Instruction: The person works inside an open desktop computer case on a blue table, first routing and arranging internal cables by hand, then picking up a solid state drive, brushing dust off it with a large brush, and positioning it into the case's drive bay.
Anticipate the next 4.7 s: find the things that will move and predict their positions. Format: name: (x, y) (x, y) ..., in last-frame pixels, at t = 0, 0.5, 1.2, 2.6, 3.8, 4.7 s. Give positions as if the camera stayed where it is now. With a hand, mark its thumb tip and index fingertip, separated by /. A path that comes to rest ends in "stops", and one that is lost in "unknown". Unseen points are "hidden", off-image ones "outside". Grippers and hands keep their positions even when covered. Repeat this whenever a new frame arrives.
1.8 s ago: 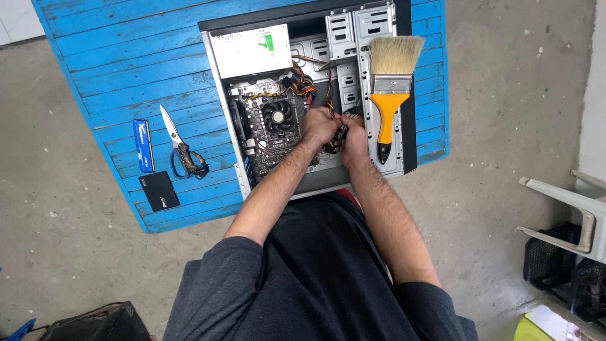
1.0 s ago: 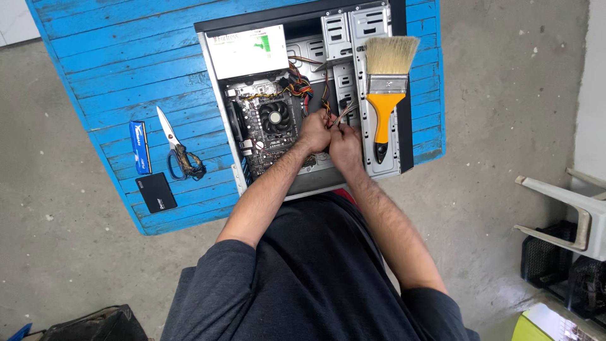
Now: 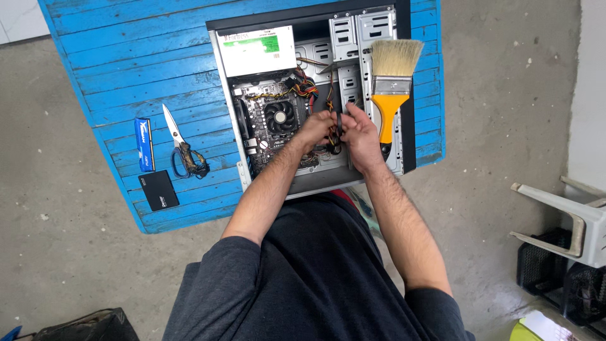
left hand: (335, 120)/(336, 124) (334, 116)/(332, 122) (337, 124)/(338, 125) (332, 120)/(341, 119) (325, 108)/(342, 124) (320, 120)/(325, 118)
right hand: (345, 134)/(347, 105) (343, 127)/(354, 95) (342, 137)/(350, 123) (332, 139)/(339, 140) (328, 138)/(324, 131) (338, 113)/(341, 118)

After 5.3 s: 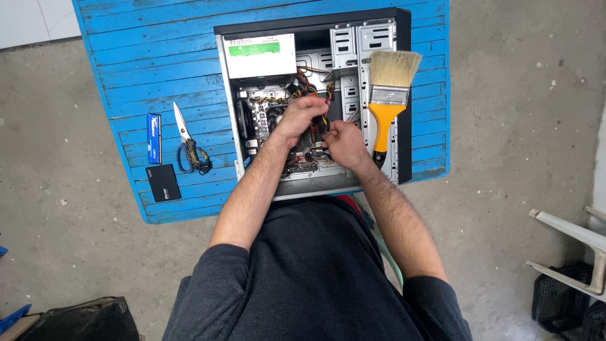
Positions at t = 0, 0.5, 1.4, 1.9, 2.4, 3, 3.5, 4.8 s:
bundle of internal computer cables: (324, 124) (328, 126) (329, 127) (333, 132) (336, 130) (331, 127) (325, 122) (325, 122)
left hand: (325, 107)/(326, 103) (322, 127)/(314, 111) (329, 130)/(335, 129) (333, 128)/(335, 127) (337, 146)/(344, 132) (335, 150)/(335, 132) (329, 147)/(320, 115) (323, 141)/(326, 126)
right hand: (328, 136)/(324, 135) (330, 125)/(325, 126) (335, 125)/(329, 127) (334, 151)/(335, 147) (337, 145)/(341, 132) (329, 136)/(338, 135) (332, 128)/(335, 119) (327, 138)/(338, 130)

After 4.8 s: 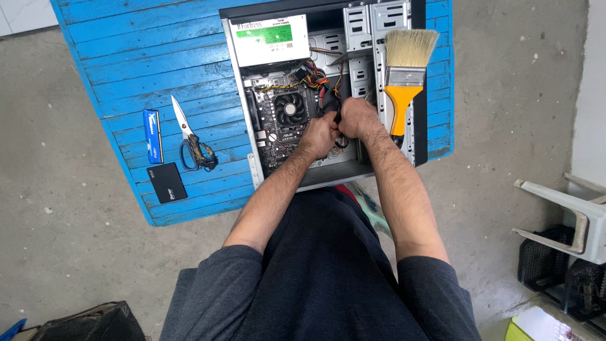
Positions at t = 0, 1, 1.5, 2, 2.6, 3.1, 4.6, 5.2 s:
bundle of internal computer cables: (334, 112) (341, 123) (340, 123) (340, 120) (339, 121) (336, 123) (342, 125) (340, 120)
left hand: (333, 131)/(335, 115) (333, 129)/(329, 106) (334, 122)/(337, 115) (339, 120)/(339, 117) (341, 112)/(341, 117) (336, 114)/(333, 118) (346, 140)/(342, 123) (340, 140)/(342, 121)
right hand: (338, 128)/(348, 118) (346, 149)/(350, 142) (331, 143)/(342, 129) (335, 135)/(338, 137) (334, 142)/(339, 133) (333, 146)/(337, 132) (354, 115)/(347, 121) (339, 125)/(344, 118)

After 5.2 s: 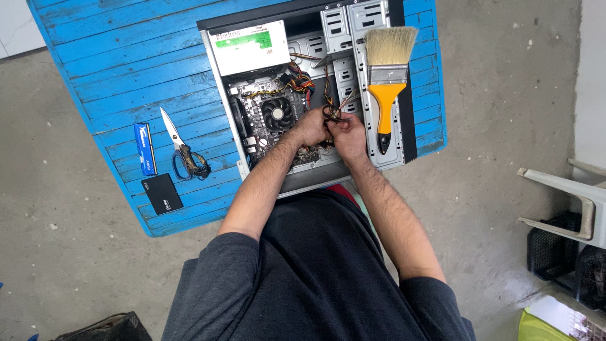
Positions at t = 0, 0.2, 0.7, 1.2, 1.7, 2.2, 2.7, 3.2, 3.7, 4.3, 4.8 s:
left hand: (332, 138)/(333, 119) (330, 137)/(332, 121) (323, 133)/(334, 118) (328, 133)/(333, 121) (325, 133)/(331, 120) (330, 138)/(336, 123) (335, 140)/(334, 129) (335, 145)/(333, 132) (330, 144)/(333, 131) (328, 129)/(336, 124) (333, 119)/(331, 121)
right hand: (331, 124)/(335, 116) (332, 133)/(336, 120) (337, 138)/(332, 133) (330, 144)/(332, 136) (337, 136)/(335, 125) (329, 122)/(336, 119) (326, 126)/(341, 129) (342, 124)/(355, 132) (344, 123)/(350, 128) (339, 133)/(341, 136) (335, 129)/(345, 122)

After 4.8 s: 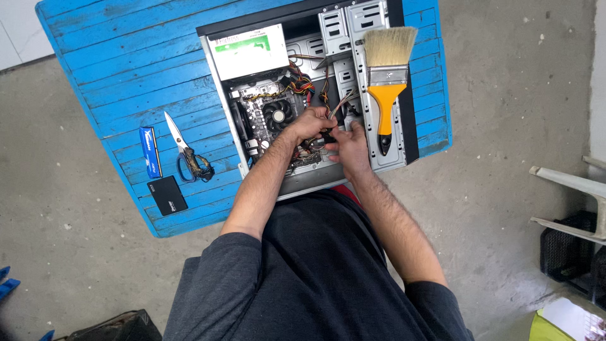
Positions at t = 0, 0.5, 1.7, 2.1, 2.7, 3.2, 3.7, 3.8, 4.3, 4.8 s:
left hand: (335, 121)/(333, 123) (332, 120)/(330, 121) (328, 111)/(327, 111) (325, 111)/(325, 120) (326, 111)/(334, 111) (324, 114)/(336, 112) (330, 110)/(339, 109) (332, 108)/(340, 107) (325, 114)/(325, 114) (325, 122)/(314, 128)
right hand: (337, 131)/(347, 124) (334, 104)/(328, 107) (333, 117)/(329, 116) (330, 117)/(329, 118) (328, 123)/(330, 113) (342, 122)/(346, 115) (349, 111)/(343, 110) (348, 110)/(343, 109) (336, 119)/(347, 105) (328, 118)/(345, 106)

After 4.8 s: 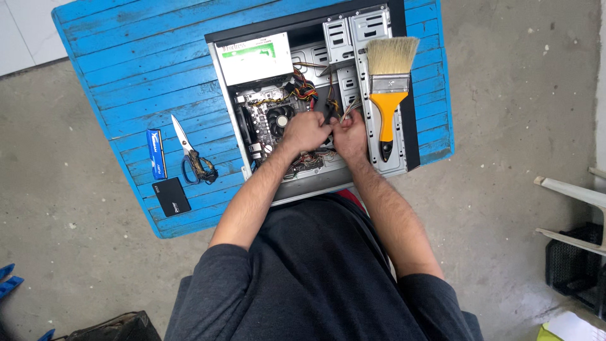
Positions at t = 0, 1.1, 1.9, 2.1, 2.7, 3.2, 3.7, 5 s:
left hand: (329, 126)/(318, 132) (340, 109)/(343, 117) (345, 112)/(349, 116) (339, 98)/(347, 115) (323, 109)/(331, 108) (333, 113)/(333, 108) (319, 114)/(310, 115) (323, 109)/(323, 114)
right hand: (332, 123)/(350, 111) (334, 125)/(327, 127) (347, 128)/(339, 137) (347, 115)/(336, 121) (346, 110)/(337, 117) (339, 119)/(338, 113) (343, 123)/(338, 118) (328, 130)/(333, 118)

